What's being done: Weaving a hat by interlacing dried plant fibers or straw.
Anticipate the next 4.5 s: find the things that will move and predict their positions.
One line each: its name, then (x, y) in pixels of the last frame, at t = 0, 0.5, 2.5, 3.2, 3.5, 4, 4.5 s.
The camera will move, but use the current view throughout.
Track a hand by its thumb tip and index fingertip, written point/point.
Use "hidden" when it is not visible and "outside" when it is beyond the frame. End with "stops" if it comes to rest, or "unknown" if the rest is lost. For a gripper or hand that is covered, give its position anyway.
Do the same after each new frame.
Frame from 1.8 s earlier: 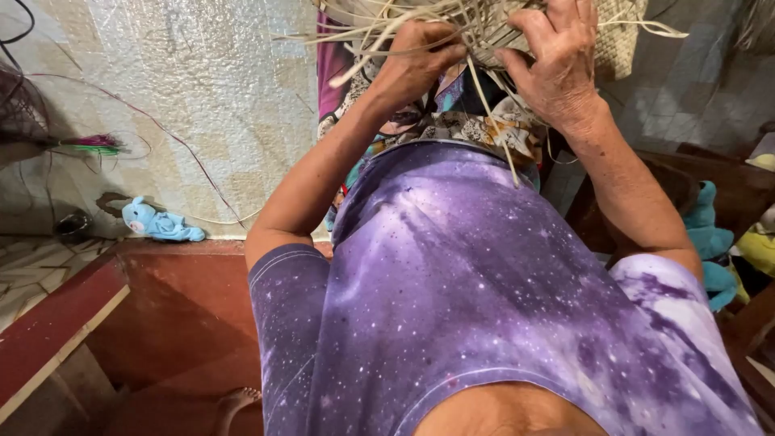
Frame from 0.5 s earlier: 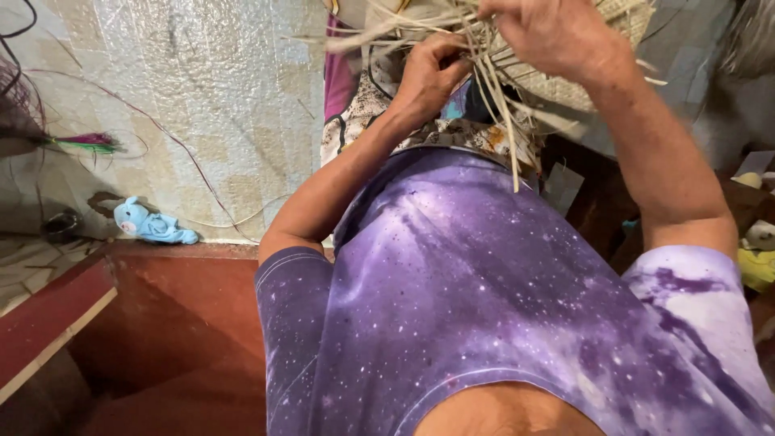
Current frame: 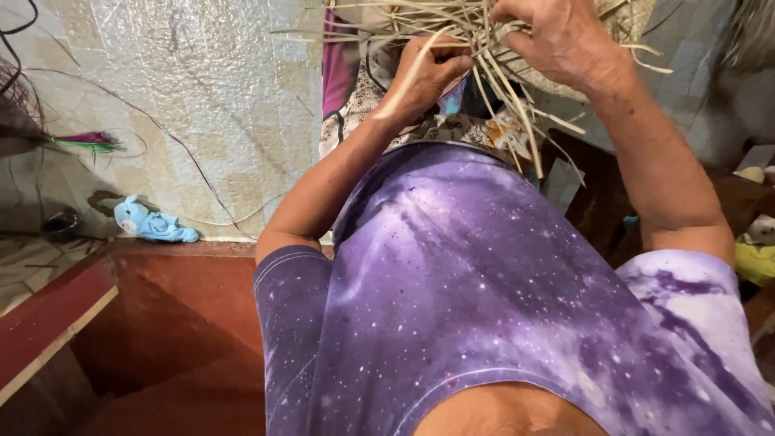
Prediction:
left hand: (477, 55)/(474, 58) (481, 62)/(475, 66) (480, 66)/(472, 68) (482, 63)/(487, 63) (486, 55)/(484, 66) (485, 60)/(490, 62) (486, 58)/(488, 60)
right hand: (504, 34)/(498, 17) (497, 54)/(514, 49) (502, 47)/(492, 48) (482, 54)/(488, 53) (487, 66)/(494, 69) (495, 46)/(489, 35) (515, 29)/(518, 45)

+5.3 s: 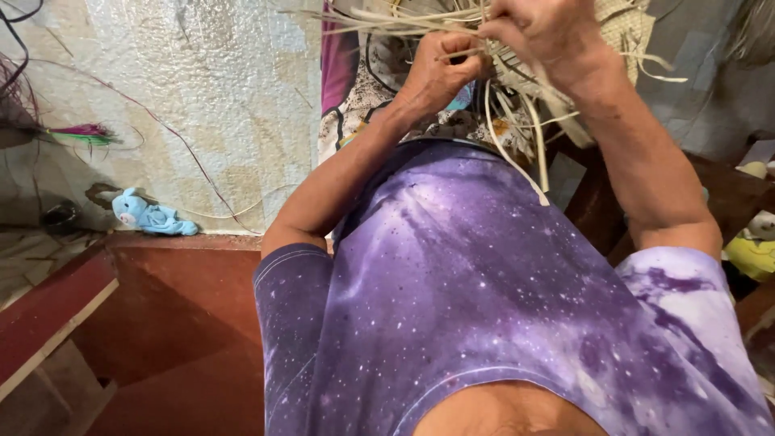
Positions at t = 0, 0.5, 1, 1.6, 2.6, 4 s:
partly woven straw hat: (521, 34) (528, 37) (530, 35) (536, 34) (531, 37) (544, 31)
left hand: (488, 62)/(495, 68) (486, 68)/(477, 78) (493, 58)/(490, 67) (494, 61)/(481, 68) (491, 62)/(480, 68) (511, 60)/(484, 70)
right hand: (484, 25)/(495, 15) (501, 42)/(494, 48) (491, 68)/(508, 62) (496, 71)/(505, 65) (485, 15)/(495, 31) (516, 73)/(516, 79)

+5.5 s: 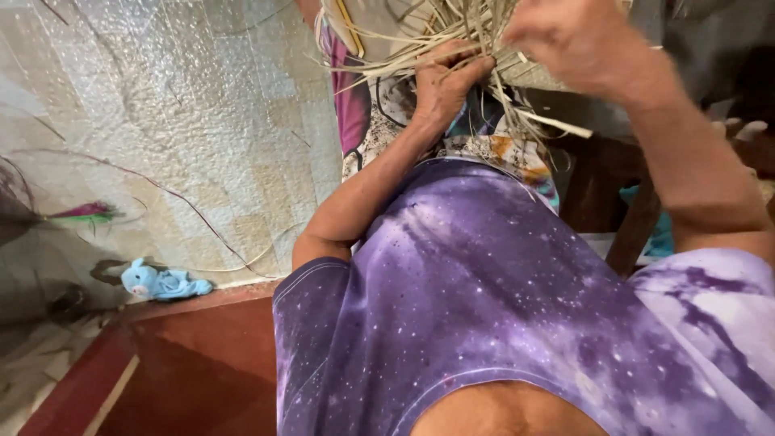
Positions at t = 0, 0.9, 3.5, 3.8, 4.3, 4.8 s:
partly woven straw hat: (515, 39) (559, 42) (549, 42) (540, 43) (539, 48) (530, 51)
left hand: (492, 60)/(487, 56) (508, 67)/(501, 56) (518, 73)/(499, 82) (514, 71)/(501, 73) (493, 68)/(485, 78) (501, 73)/(492, 83)
right hand: (512, 44)/(503, 44) (536, 39)/(524, 45) (528, 83)/(517, 74) (523, 55)/(511, 53) (514, 79)/(521, 77) (523, 80)/(540, 49)

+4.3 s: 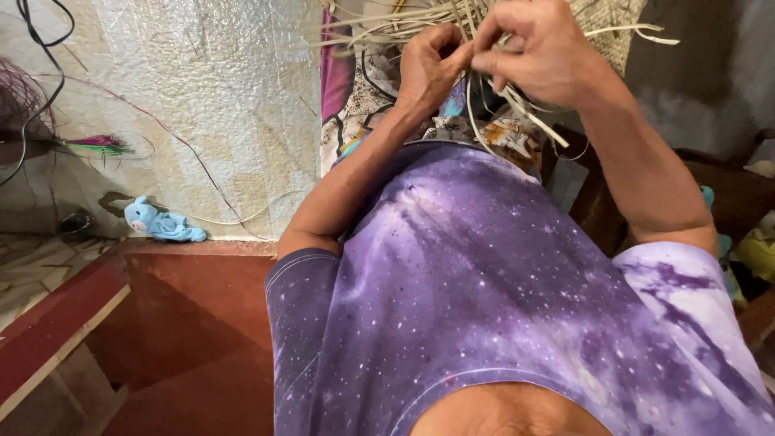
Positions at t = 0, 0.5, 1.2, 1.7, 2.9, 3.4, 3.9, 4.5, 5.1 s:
left hand: (468, 48)/(458, 58) (476, 54)/(463, 63) (477, 61)/(476, 70) (472, 54)/(465, 65) (482, 52)/(467, 64) (475, 49)/(474, 61) (477, 52)/(472, 63) (482, 52)/(484, 55) (480, 54)/(466, 63)
right hand: (470, 57)/(476, 55) (501, 65)/(517, 30) (513, 14)/(515, 25) (472, 45)/(474, 56) (475, 47)/(506, 43) unknown

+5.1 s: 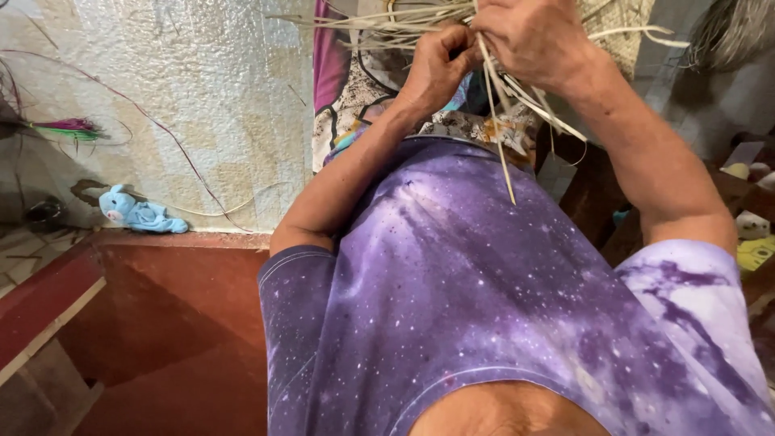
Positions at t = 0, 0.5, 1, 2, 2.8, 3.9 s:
right hand: (483, 21)/(489, 38) (499, 22)/(488, 15) (484, 10)/(494, 25) (497, 5)/(490, 28) (485, 24)/(494, 35) (494, 60)/(518, 42)

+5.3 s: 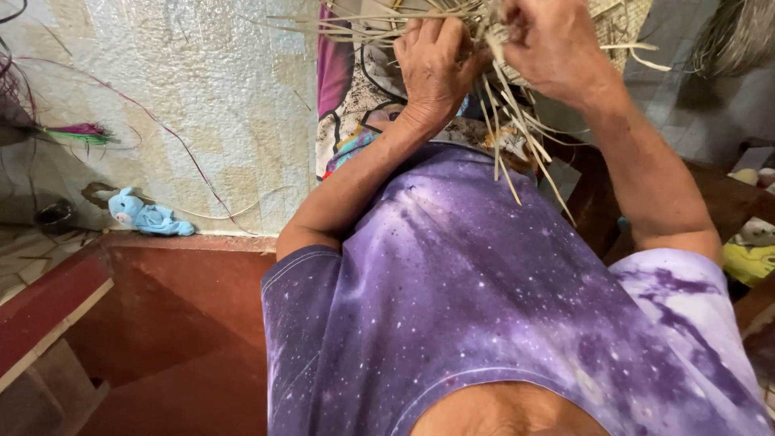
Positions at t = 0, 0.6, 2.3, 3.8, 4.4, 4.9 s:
left hand: (490, 47)/(457, 42) (485, 40)/(449, 34) (475, 66)/(468, 68) (482, 55)/(478, 61) (474, 55)/(479, 59) (482, 50)/(479, 59)
right hand: (511, 45)/(508, 34) (482, 58)/(495, 48) (490, 43)/(502, 44) (485, 42)/(501, 44) (521, 7)/(544, 43) (484, 40)/(476, 40)

